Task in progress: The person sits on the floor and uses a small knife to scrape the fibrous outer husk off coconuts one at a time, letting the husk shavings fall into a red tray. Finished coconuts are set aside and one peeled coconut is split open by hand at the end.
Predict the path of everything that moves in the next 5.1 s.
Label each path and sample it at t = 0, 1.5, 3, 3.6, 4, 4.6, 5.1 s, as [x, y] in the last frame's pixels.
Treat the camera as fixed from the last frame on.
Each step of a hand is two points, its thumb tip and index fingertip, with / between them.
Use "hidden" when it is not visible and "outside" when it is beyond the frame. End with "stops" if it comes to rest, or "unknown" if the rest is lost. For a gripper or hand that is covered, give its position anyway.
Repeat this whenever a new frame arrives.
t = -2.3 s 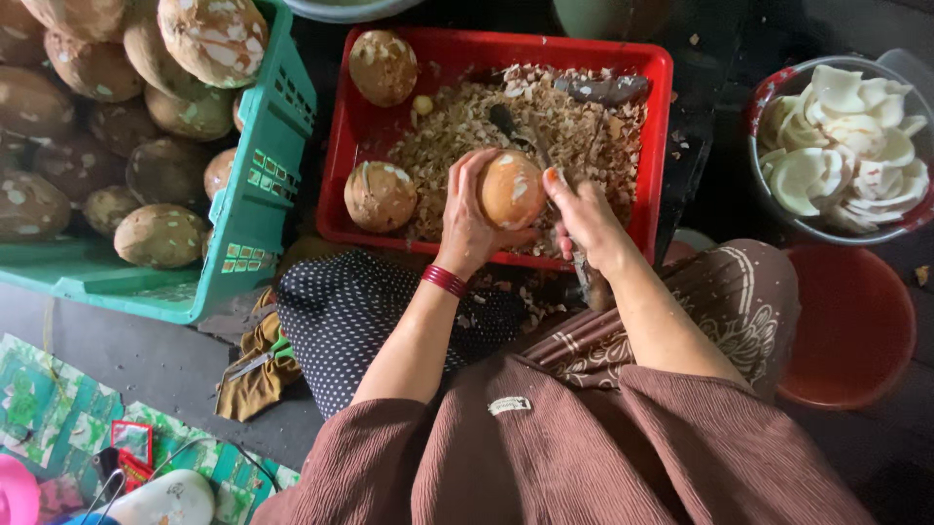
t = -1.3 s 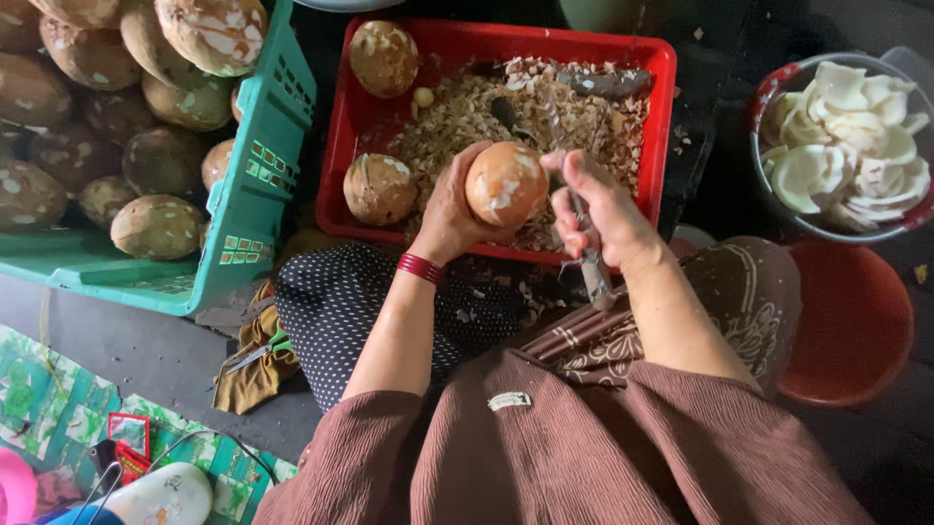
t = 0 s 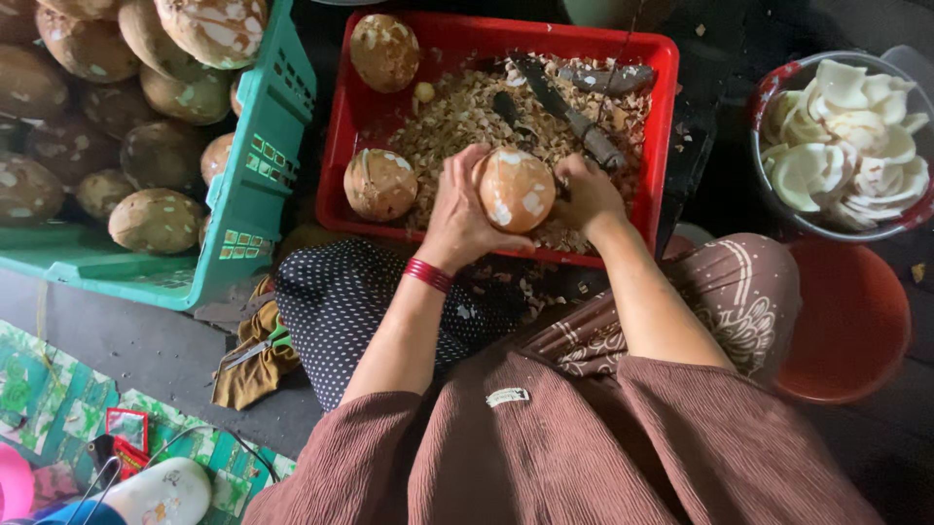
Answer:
small black-handled peeling knife: [509, 112] [519, 161] [530, 142] [526, 134] [524, 129] [531, 137] [477, 185]
left hand: [531, 235]/[478, 142] [532, 220]/[486, 140] [536, 224]/[503, 155] [538, 220]/[506, 156] [531, 228]/[510, 154] [535, 220]/[505, 151] [530, 204]/[510, 145]
right hand: [550, 213]/[563, 177] [553, 191]/[543, 151] [535, 169]/[522, 169] [526, 165]/[518, 163] [530, 161]/[518, 161] [536, 170]/[528, 165] [526, 176]/[521, 169]

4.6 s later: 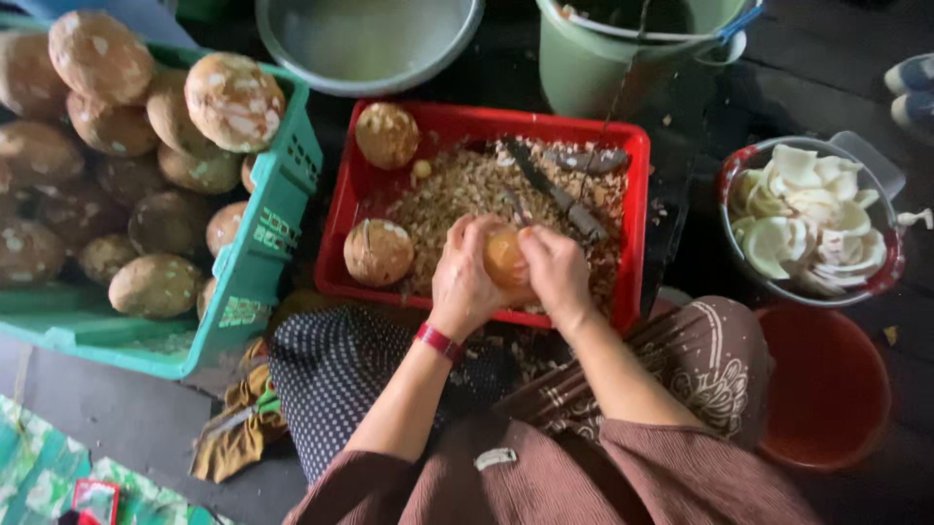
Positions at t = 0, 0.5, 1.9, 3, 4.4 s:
small black-handled peeling knife: [518, 210] [469, 253] [521, 202] [463, 266] [523, 207]
right hand: [523, 240]/[516, 234] [514, 246]/[510, 239] [516, 229]/[508, 231] [508, 251]/[515, 226] [523, 231]/[515, 229]

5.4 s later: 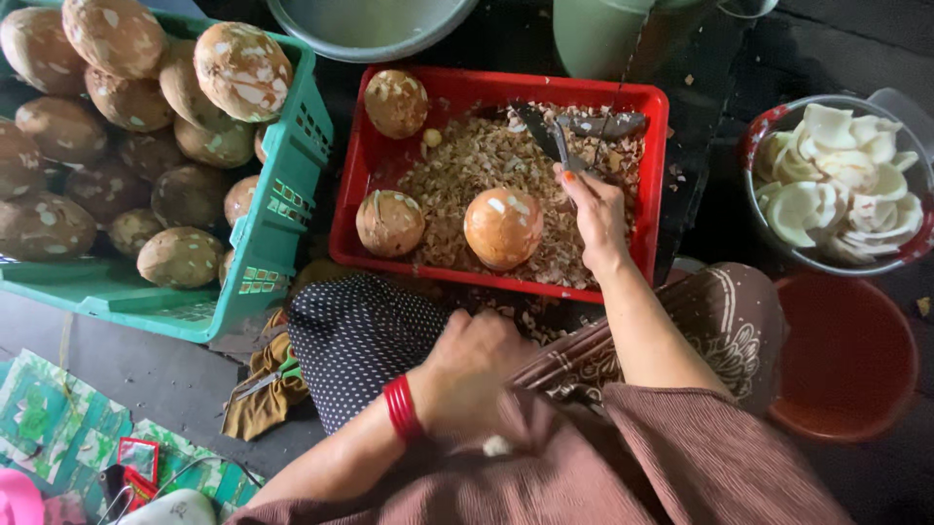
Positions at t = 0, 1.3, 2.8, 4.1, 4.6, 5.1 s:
small black-handled peeling knife: [565, 153] [545, 157] [561, 150] [530, 182] [526, 183] [521, 183]
left hand: [517, 424]/[528, 347] outside [508, 426]/[536, 389] [532, 262]/[499, 189] [531, 249]/[508, 191] [530, 257]/[497, 193]
right hand: [566, 179]/[557, 173] [552, 178]/[542, 173] [565, 177]/[560, 179] [534, 207]/[527, 204] [519, 217]/[514, 209] [523, 211]/[516, 207]

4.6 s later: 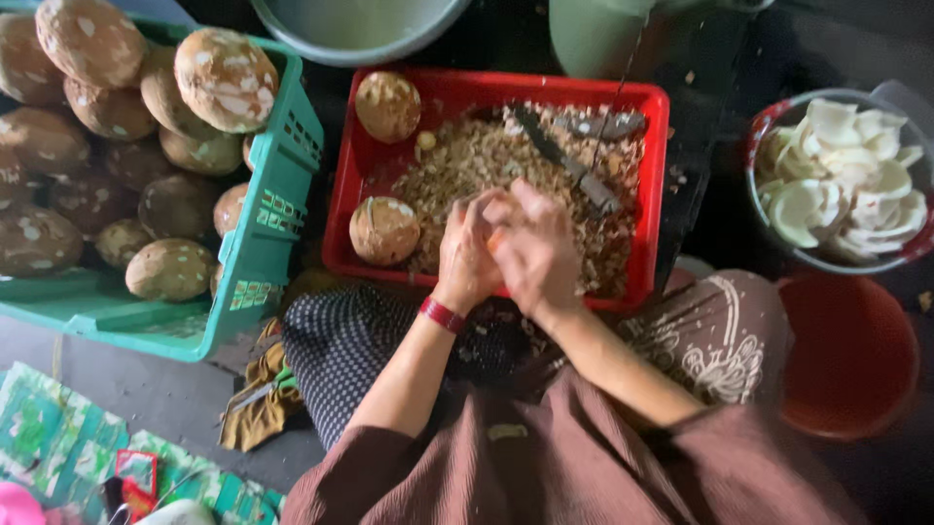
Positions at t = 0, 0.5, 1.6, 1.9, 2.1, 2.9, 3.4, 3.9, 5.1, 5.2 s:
brown shelled coconut with white patches: [499, 233] [503, 226] [505, 215] [515, 220] [503, 217] [511, 223] [509, 210] [515, 220] stops
small black-handled peeling knife: [521, 180] [517, 181] [519, 170] [526, 166] [471, 215] [477, 215] [481, 215] [537, 157] stops
right hand: [515, 216]/[509, 208] [519, 209]/[512, 205] [526, 214]/[522, 201] [525, 184]/[509, 180] [512, 216]/[512, 201] [514, 206]/[516, 191] [521, 208]/[521, 193] [537, 188]/[529, 182] [514, 213]/[515, 188] [526, 205]/[524, 182]

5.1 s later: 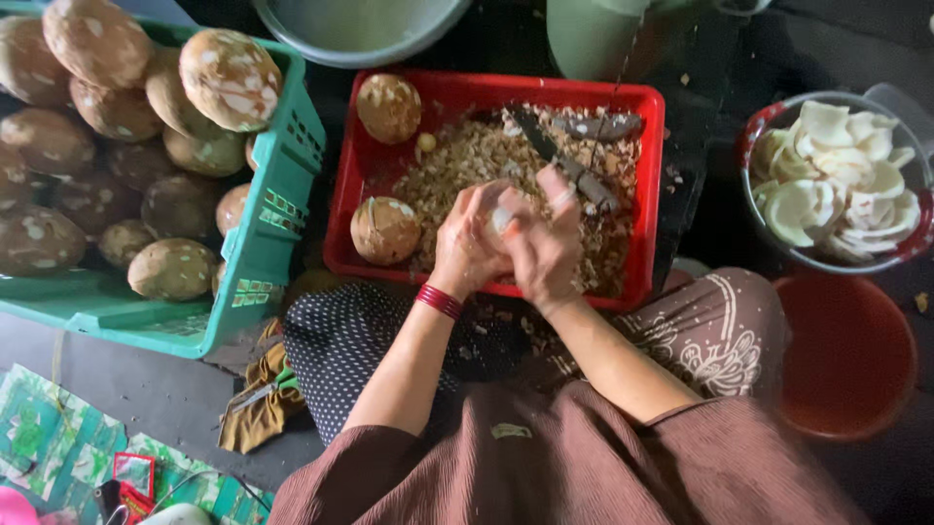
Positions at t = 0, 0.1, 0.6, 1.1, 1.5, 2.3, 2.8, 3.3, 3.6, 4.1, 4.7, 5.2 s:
small black-handled peeling knife: [539, 162] [539, 162] [547, 161] [553, 161] [543, 158] [520, 184] [519, 180] [518, 176] [517, 174] [529, 174] [524, 172] [520, 171]
left hand: [529, 242]/[505, 183] [532, 246]/[507, 183] [533, 250]/[500, 180] [527, 266]/[492, 183] [525, 253]/[501, 193] [532, 266]/[510, 200] [528, 257]/[510, 193] [528, 242]/[496, 178] [530, 244]/[501, 187] [532, 264]/[508, 185] [534, 256]/[512, 186] [533, 255]/[516, 190]
right hand: [513, 216]/[514, 192] [525, 209]/[523, 186] [526, 198]/[530, 179] [557, 189]/[545, 188] [538, 195]/[530, 186] [527, 202]/[518, 208] [524, 209]/[522, 203] [526, 216]/[522, 208] [518, 192]/[512, 197] [536, 198]/[523, 200] [526, 207]/[526, 206] [532, 198]/[524, 200]

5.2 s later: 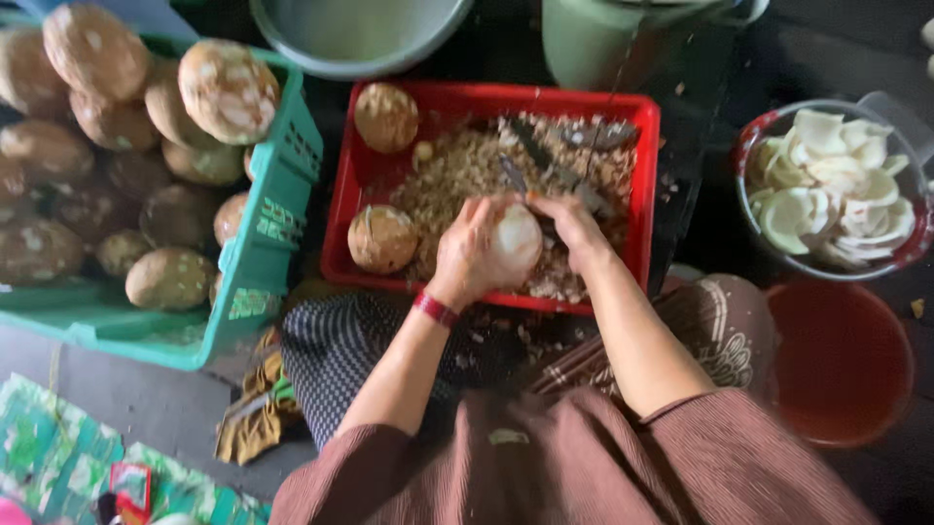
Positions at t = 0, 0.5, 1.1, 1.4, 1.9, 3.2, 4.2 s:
small black-handled peeling knife: [517, 179] [524, 184] [541, 180] [548, 178] [532, 177] [517, 184] [517, 186]
right hand: [528, 206]/[521, 208] [522, 210]/[510, 204] [510, 221]/[514, 205] [551, 194]/[536, 192] [528, 200]/[518, 208] [520, 203]/[511, 211] [525, 207]/[520, 196]

